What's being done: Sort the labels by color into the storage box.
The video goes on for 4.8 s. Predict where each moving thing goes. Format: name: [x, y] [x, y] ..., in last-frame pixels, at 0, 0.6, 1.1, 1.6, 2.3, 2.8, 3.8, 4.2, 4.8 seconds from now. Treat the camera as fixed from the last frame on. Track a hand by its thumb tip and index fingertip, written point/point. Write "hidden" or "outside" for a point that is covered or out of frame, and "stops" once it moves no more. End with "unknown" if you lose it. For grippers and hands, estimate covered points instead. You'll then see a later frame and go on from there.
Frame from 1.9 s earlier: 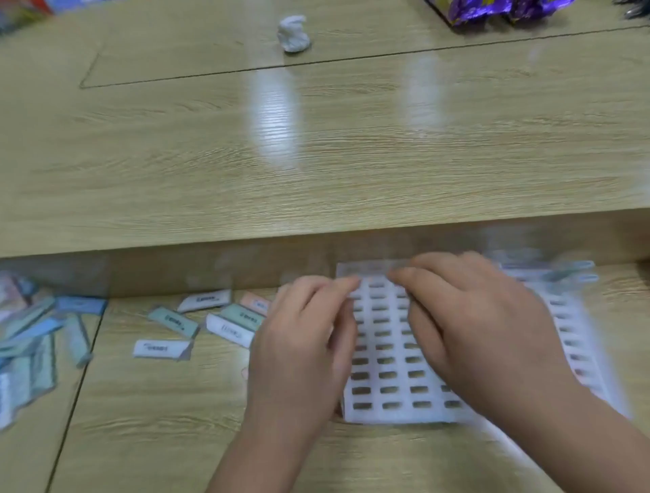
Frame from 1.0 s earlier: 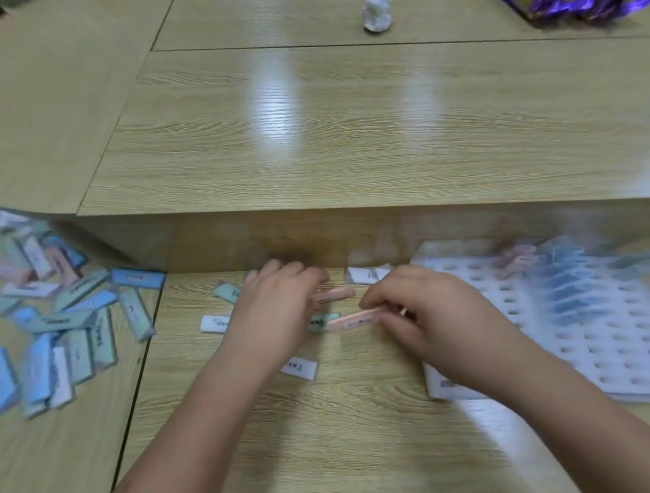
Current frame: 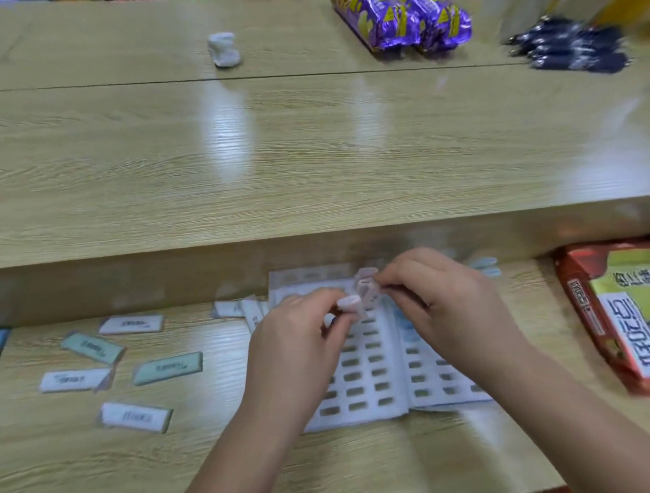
pink wrapped label: [348, 304] [373, 317] [371, 314] stops
green wrapped label: [168, 368] [168, 368] [168, 368] [138, 365] [381, 307] [522, 282] [484, 289] [481, 294] hidden
white wrapped label: [76, 380] [76, 380] [76, 380] [88, 375] [148, 335] [282, 285] [277, 286] [282, 292] [280, 286]
left hand: [358, 316]/[359, 310] [360, 328]/[359, 326] [279, 338]/[271, 324] [42, 397]/[49, 371] [165, 357]/[174, 357] [295, 303]/[298, 284] [274, 290]/[267, 278] [276, 299]/[268, 294] [203, 301]/[208, 278]
right hand: [388, 284]/[379, 277] [387, 289]/[371, 290] [336, 307]/[320, 293] [117, 368]/[129, 342] [385, 308]/[385, 276] [532, 287]/[540, 267] [503, 294]/[495, 283] [506, 295]/[493, 277] [422, 316]/[412, 298]

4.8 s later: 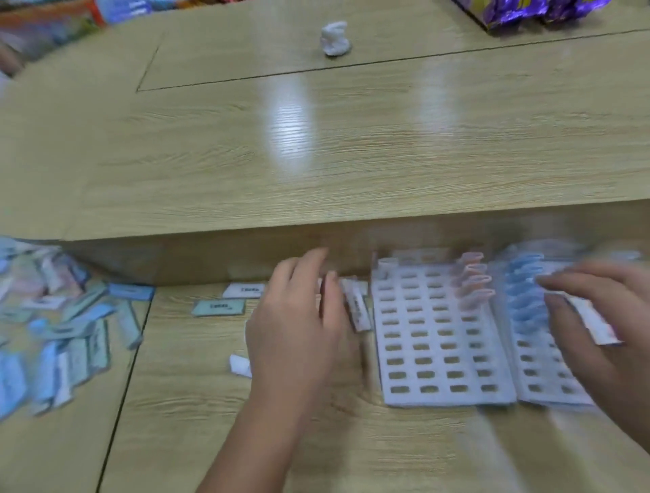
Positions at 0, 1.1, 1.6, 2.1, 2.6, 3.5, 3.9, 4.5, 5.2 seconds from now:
green wrapped label: [218, 307] [239, 318] [309, 293] [533, 294] [623, 294] [624, 299] stops
white wrapped label: [241, 366] [366, 357] [508, 352] outside outside outside outside [393, 273] [390, 276]
left hand: [327, 273]/[327, 254] [231, 334]/[227, 307] [301, 308]/[304, 308] [521, 303]/[538, 301] [618, 294]/[621, 278] [634, 306]/[647, 291] [589, 293]/[591, 269] [400, 368]/[381, 315] [322, 319]/[325, 284]
right hand: [562, 304]/[543, 286] [357, 365]/[353, 345] [511, 335]/[511, 324] outside outside outside outside [400, 268]/[394, 257] [363, 304]/[350, 273]

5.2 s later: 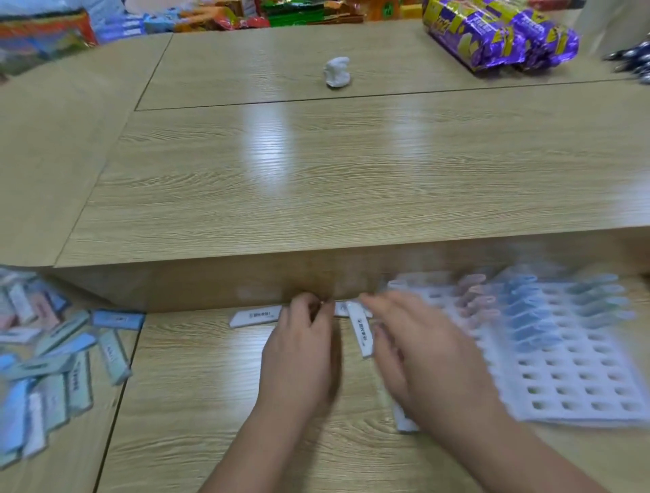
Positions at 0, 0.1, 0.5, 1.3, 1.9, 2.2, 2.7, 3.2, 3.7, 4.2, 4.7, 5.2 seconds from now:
white wrapped label: [341, 309] [335, 315] [283, 393] [253, 371] [268, 361] [383, 331] [407, 319] hidden hidden hidden hidden [405, 324]
white wrapped label: [361, 328] [353, 316] [322, 383] [322, 415] [330, 420] [451, 307] [408, 308] [401, 310] hidden hidden hidden [403, 310]
white wrapped label: [256, 316] [256, 316] [256, 316] [256, 316] [256, 316] [256, 316] [256, 316] [256, 316] [245, 319] [279, 343] [463, 325] [423, 316]
left hand: [326, 344]/[329, 307] [316, 355]/[318, 320] [268, 420]/[256, 392] [239, 385]/[235, 384] [246, 360]/[248, 350] [378, 329]/[385, 313] [403, 319]/[402, 303] [393, 337]/[402, 315] [97, 393]/[95, 373] [214, 359]/[214, 330] [398, 356]/[376, 312] [398, 357]/[392, 307]
right hand: [378, 328]/[364, 297] [349, 377]/[338, 329] [333, 449]/[328, 405] [314, 390]/[314, 376] [312, 397]/[306, 381] [457, 297]/[461, 287] [419, 305]/[421, 302] [442, 325]/[401, 302] [246, 338]/[240, 320] [261, 354]/[258, 331] [467, 305]/[445, 293] [420, 342]/[433, 328]

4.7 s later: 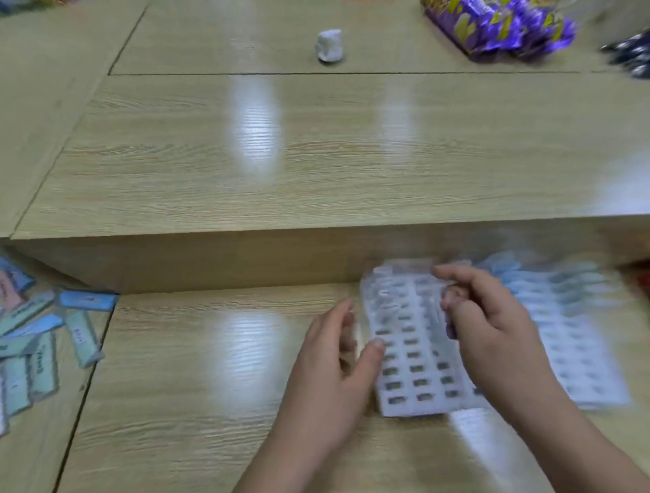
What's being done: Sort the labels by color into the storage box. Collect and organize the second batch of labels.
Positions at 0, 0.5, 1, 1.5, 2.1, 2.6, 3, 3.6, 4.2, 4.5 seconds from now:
white wrapped label: [447, 310] [409, 302] [442, 306] [405, 313] [392, 321] hidden hidden hidden hidden hidden
bunch of blue and green labels: hidden hidden hidden hidden hidden outside outside outside outside [10, 343]
left hand: [382, 340]/[361, 295] [381, 341]/[377, 291] [385, 340]/[378, 290] [376, 339]/[370, 293] [361, 345]/[360, 307] outside outside outside outside outside
right hand: [452, 290]/[431, 276] [404, 327]/[417, 313] [434, 305]/[446, 273] [415, 310]/[414, 291] [432, 359]/[404, 304] outside outside outside outside/[25, 298] outside/[60, 291]

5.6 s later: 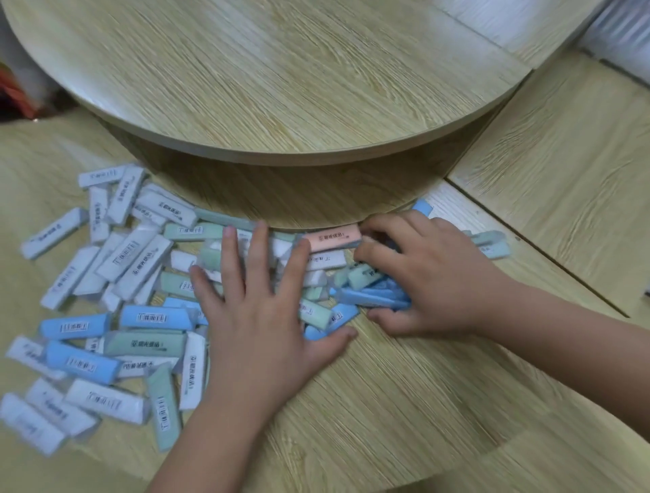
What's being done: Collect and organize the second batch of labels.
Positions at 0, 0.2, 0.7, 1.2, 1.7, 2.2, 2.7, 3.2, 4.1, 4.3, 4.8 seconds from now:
bunch of green, white and pink labels: [272, 272] [267, 272] [274, 269] [284, 260] [294, 253] [288, 251] [367, 272] outside outside outside outside
bunch of blue and green labels: [381, 280] [373, 275] [360, 269] [370, 256] [377, 248] [392, 244] [522, 281] outside outside outside outside
left hand: [351, 331]/[301, 248] [338, 313]/[296, 244] [297, 295]/[291, 246] [304, 274]/[302, 246] [277, 257]/[289, 244] [264, 252]/[277, 237] [337, 286]/[353, 256] outside outside outside outside
right hand: [370, 314]/[363, 254] [365, 300]/[359, 254] [368, 286]/[356, 250] [377, 271]/[350, 231] [374, 254]/[356, 218] [388, 266]/[378, 230] [500, 302]/[534, 288] outside outside outside outside

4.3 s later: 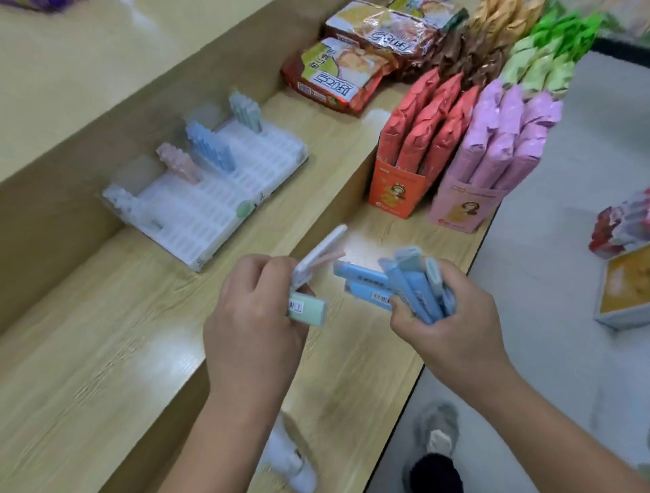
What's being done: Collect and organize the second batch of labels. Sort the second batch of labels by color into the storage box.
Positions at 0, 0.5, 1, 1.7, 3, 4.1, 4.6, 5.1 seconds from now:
bunch of green, white and pink labels: [302, 285] [224, 297] [207, 291] [141, 377] [95, 360] [45, 430] stops
bunch of blue and green labels: [404, 285] [300, 183] [301, 98] [242, 121] [79, 276] [111, 276] stops
blue wrapped label: hidden hidden hidden hidden hidden [166, 165] [236, 120] [229, 137]
blue wrapped label: hidden hidden hidden hidden hidden [81, 306] [140, 149] [223, 146]
left hand: [292, 297]/[292, 279] [206, 238]/[201, 233] [161, 182]/[165, 184] [71, 237]/[100, 243] [82, 301]/[42, 288] [98, 292]/[79, 304] [157, 150]/[164, 132] [228, 149]/[221, 140]
right hand: [389, 303]/[395, 277] [299, 201]/[291, 180] [290, 112]/[294, 100] [236, 144]/[233, 121] [83, 289]/[74, 251] [159, 177]/[153, 156] [243, 121]/[238, 104] [237, 140]/[229, 122]

